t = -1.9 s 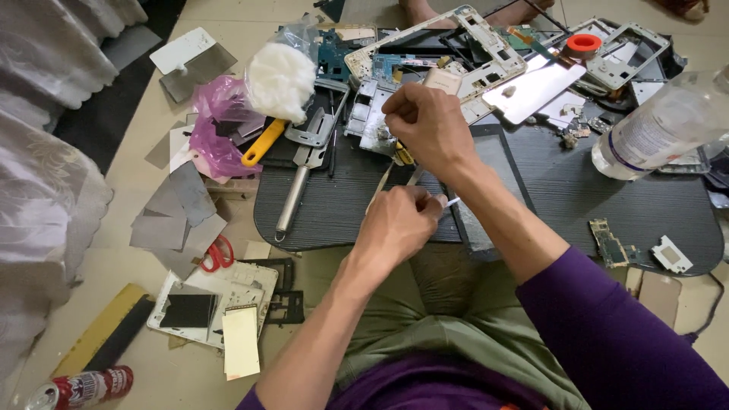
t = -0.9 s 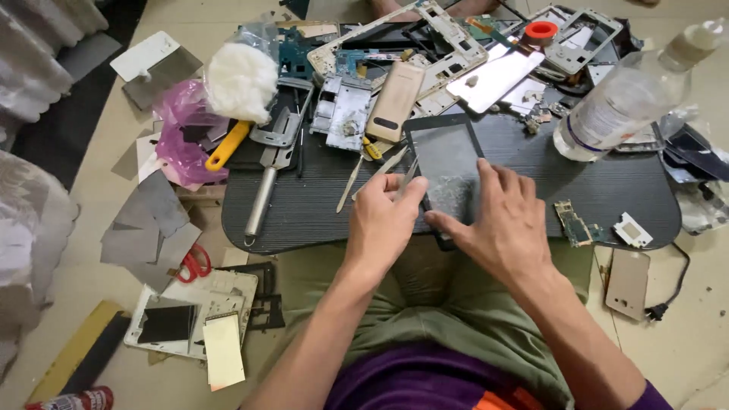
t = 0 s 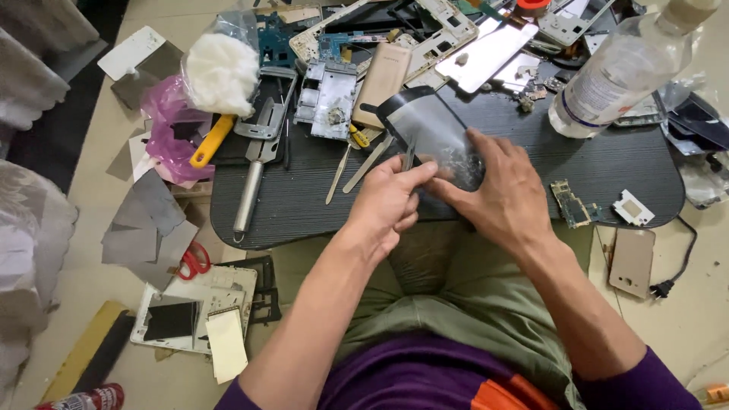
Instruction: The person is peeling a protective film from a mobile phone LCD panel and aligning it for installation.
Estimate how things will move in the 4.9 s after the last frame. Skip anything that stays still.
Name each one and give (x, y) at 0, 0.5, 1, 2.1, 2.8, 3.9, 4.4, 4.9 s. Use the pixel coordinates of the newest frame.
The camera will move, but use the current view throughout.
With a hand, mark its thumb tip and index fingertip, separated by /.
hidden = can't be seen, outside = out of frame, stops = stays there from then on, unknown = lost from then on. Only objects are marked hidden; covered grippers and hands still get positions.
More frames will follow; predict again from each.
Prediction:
black-framed clear screen panel: (435, 142) (433, 150) (431, 150) (432, 153) (437, 155) (448, 166) (442, 165) (441, 165)
small pointed metal tweezers: (410, 156) (435, 173) (426, 184) (431, 185) (432, 184) stops
left hand: (435, 160)/(425, 167) (426, 171)/(424, 191) (439, 185)/(423, 197) (438, 191)/(425, 191) (437, 190)/(422, 189) (431, 195)/(425, 189) (432, 192)/(427, 191) (434, 191)/(427, 190)
right hand: (426, 183)/(471, 132) (440, 184)/(460, 141) (443, 184)/(458, 142) (440, 197)/(459, 145) (431, 203)/(460, 149) (450, 201)/(460, 140) (443, 200)/(455, 141) (444, 200)/(454, 142)

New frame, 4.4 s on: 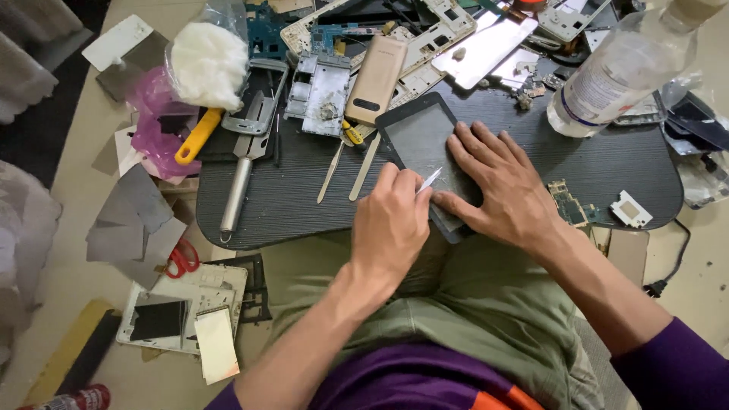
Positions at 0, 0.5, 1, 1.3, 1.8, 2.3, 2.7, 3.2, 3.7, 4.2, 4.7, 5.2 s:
small pointed metal tweezers: (427, 182) (430, 180) (431, 177) (434, 174) (437, 170) (439, 166) (448, 162) (432, 170) (426, 175) (431, 171) (432, 172) (438, 167)
left hand: (426, 191)/(421, 189) (428, 189)/(422, 188) (432, 185)/(424, 182) (433, 183)/(425, 182) (437, 178)/(429, 179) (438, 174)/(429, 176) (440, 182)/(430, 174) (431, 179)/(420, 177) (422, 181)/(417, 182) (425, 173)/(420, 177) (432, 176)/(424, 178) (435, 175)/(425, 177)

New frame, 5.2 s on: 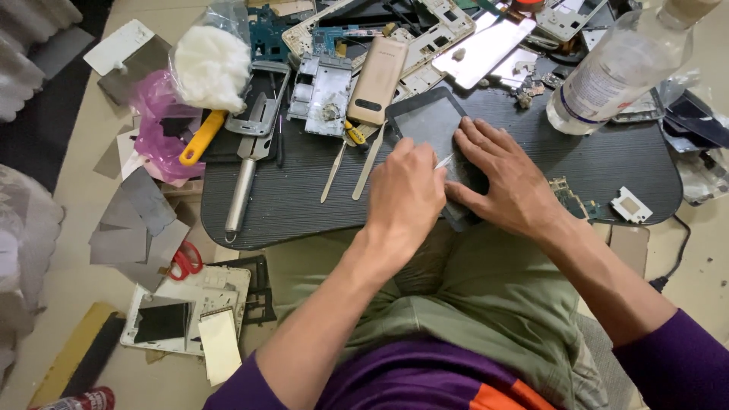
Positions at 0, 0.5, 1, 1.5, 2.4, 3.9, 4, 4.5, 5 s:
left hand: (439, 172)/(429, 174) (441, 172)/(429, 170) (434, 174)/(426, 175) (436, 176)/(428, 174) (434, 171)/(428, 180) (427, 164)/(424, 172) (428, 166)/(425, 174) (428, 169)/(424, 174) (425, 160)/(422, 172)
right hand: (446, 190)/(456, 131) (444, 189)/(454, 129) (442, 186)/(455, 129) (441, 187)/(456, 130) (458, 171)/(448, 154) (462, 168)/(450, 155) (462, 169)/(450, 157) (464, 170)/(453, 163) (463, 170)/(460, 168)

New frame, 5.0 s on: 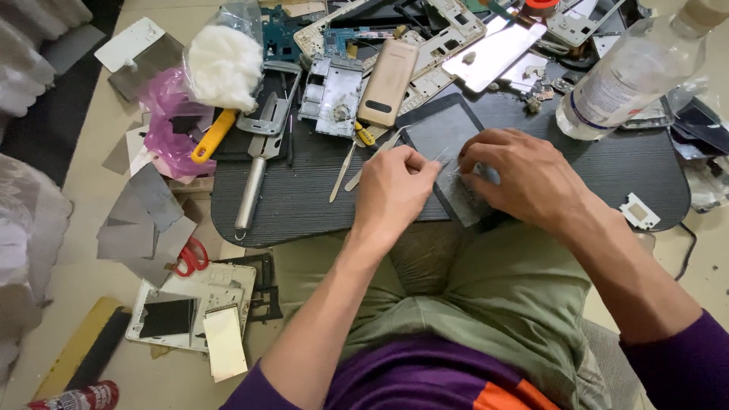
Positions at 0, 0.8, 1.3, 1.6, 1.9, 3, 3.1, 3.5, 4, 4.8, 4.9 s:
black-framed clear screen panel: (458, 158) (455, 161) (457, 163) (463, 164) (456, 191) (457, 168) (457, 169) (467, 168) (459, 153) (465, 156) (465, 156)
small pointed metal tweezers: (440, 161) (441, 165) (442, 163) (444, 161) (441, 162) (430, 166) (433, 171) (426, 167) (416, 162) (453, 172) (456, 180)
left hand: (434, 164)/(431, 175) (432, 168)/(431, 177) (436, 164)/(432, 178) (437, 165)/(431, 178) (422, 168)/(422, 178) (425, 174)/(424, 191) (427, 183)/(426, 198) (435, 185)/(440, 203) (447, 169)/(445, 171) (442, 179)/(438, 181) (458, 181)/(448, 194)
right hand: (472, 175)/(469, 173) (462, 172)/(470, 175) (457, 184)/(477, 176) (480, 152)/(484, 150) (373, 105)/(381, 102) (445, 217)/(500, 158) (445, 224)/(495, 158) (452, 221)/(509, 143) (444, 205)/(499, 151) (453, 190)/(490, 141) (462, 189)/(484, 143)

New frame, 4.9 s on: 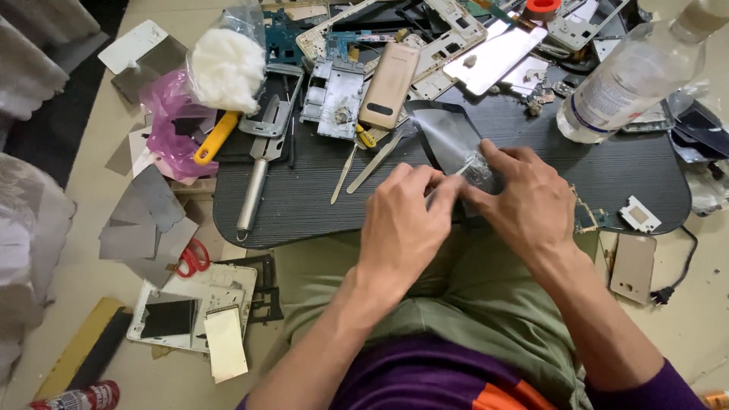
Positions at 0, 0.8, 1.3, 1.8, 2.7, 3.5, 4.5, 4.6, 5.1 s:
small pointed metal tweezers: (454, 177) (450, 179) (452, 180) (455, 182) (454, 182) (436, 169) (447, 178) stops
left hand: (457, 178)/(447, 191) (453, 180)/(444, 191) (455, 184)/(443, 187) (461, 188)/(447, 192) (462, 187)/(448, 195) (442, 171)/(434, 180) (454, 184)/(442, 194) stops
right hand: (461, 187)/(483, 142) (466, 183)/(480, 144) (466, 181)/(480, 144) (475, 181)/(478, 147) (471, 174)/(479, 147) stops

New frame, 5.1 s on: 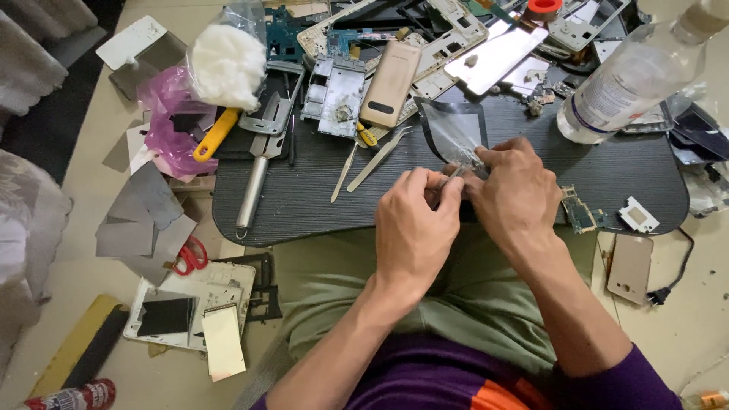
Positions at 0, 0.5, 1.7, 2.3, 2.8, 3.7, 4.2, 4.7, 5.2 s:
left hand: (459, 182)/(449, 195) (452, 180)/(442, 189) (458, 176)/(446, 186) (445, 178)/(434, 187) (448, 177)/(438, 184) (439, 182)/(425, 184) (435, 179)/(425, 189) stops
right hand: (468, 173)/(479, 153) (468, 173)/(479, 152) (466, 172)/(482, 154) (444, 182)/(492, 155) (454, 190)/(494, 149) (432, 188)/(488, 149) stops

